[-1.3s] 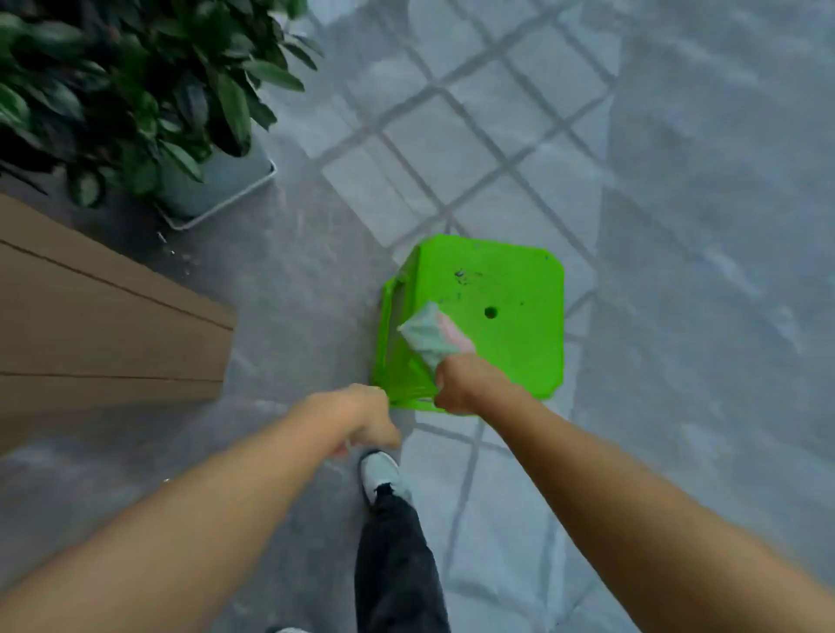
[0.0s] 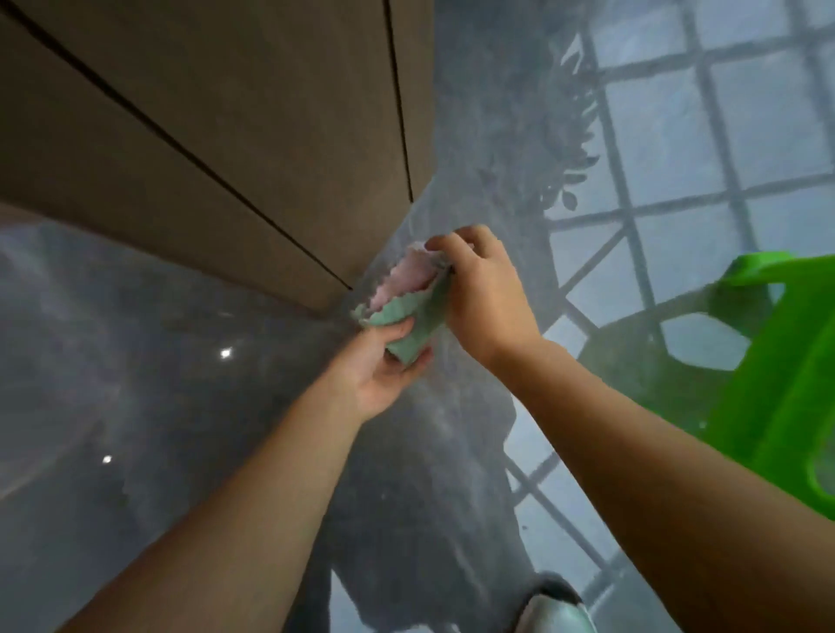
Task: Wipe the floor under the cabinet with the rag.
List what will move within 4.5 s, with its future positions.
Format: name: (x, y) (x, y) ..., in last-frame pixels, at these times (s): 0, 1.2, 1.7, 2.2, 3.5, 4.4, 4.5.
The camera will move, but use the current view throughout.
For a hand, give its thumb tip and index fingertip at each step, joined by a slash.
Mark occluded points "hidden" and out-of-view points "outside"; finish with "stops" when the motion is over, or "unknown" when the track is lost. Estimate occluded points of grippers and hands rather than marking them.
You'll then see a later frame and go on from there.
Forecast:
green and pink rag: (407, 300) (390, 279) (363, 312) (417, 260) (268, 349) (371, 319) (413, 255)
left hand: (415, 326)/(418, 312) (410, 393)/(310, 328) (411, 394)/(314, 329) (408, 397)/(310, 328) (248, 425)/(193, 415) stops
right hand: (454, 290)/(433, 249) (415, 306)/(401, 283) (367, 366)/(354, 318) (378, 322)/(397, 257) (267, 429)/(239, 364) (399, 347)/(362, 335) (428, 291)/(405, 264)

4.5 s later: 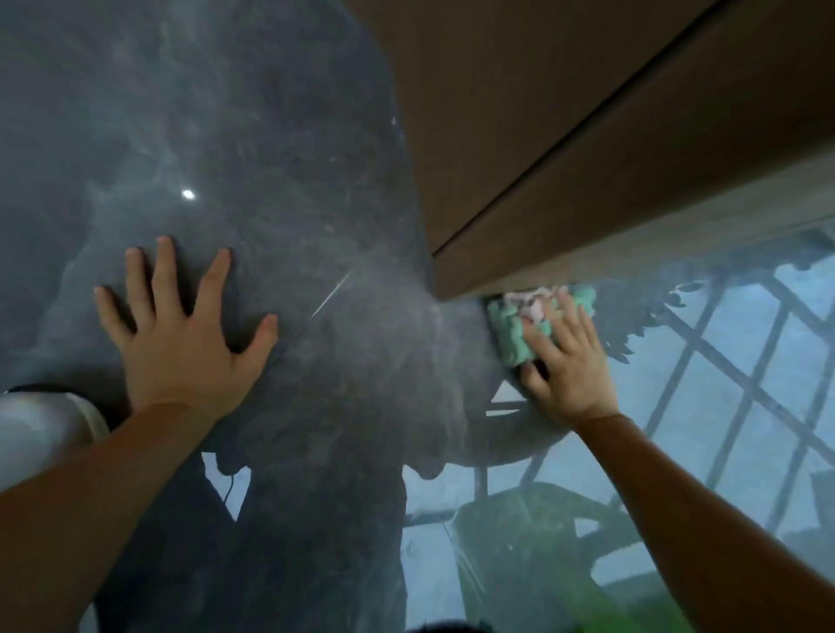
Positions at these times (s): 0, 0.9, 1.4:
green and pink rag: (538, 318) (687, 345) (335, 377)
left hand: (266, 316)/(215, 253) (264, 313)/(218, 255) (278, 335)/(268, 338)
right hand: (521, 358)/(521, 317) (631, 333)/(667, 317) (354, 404)/(367, 348)

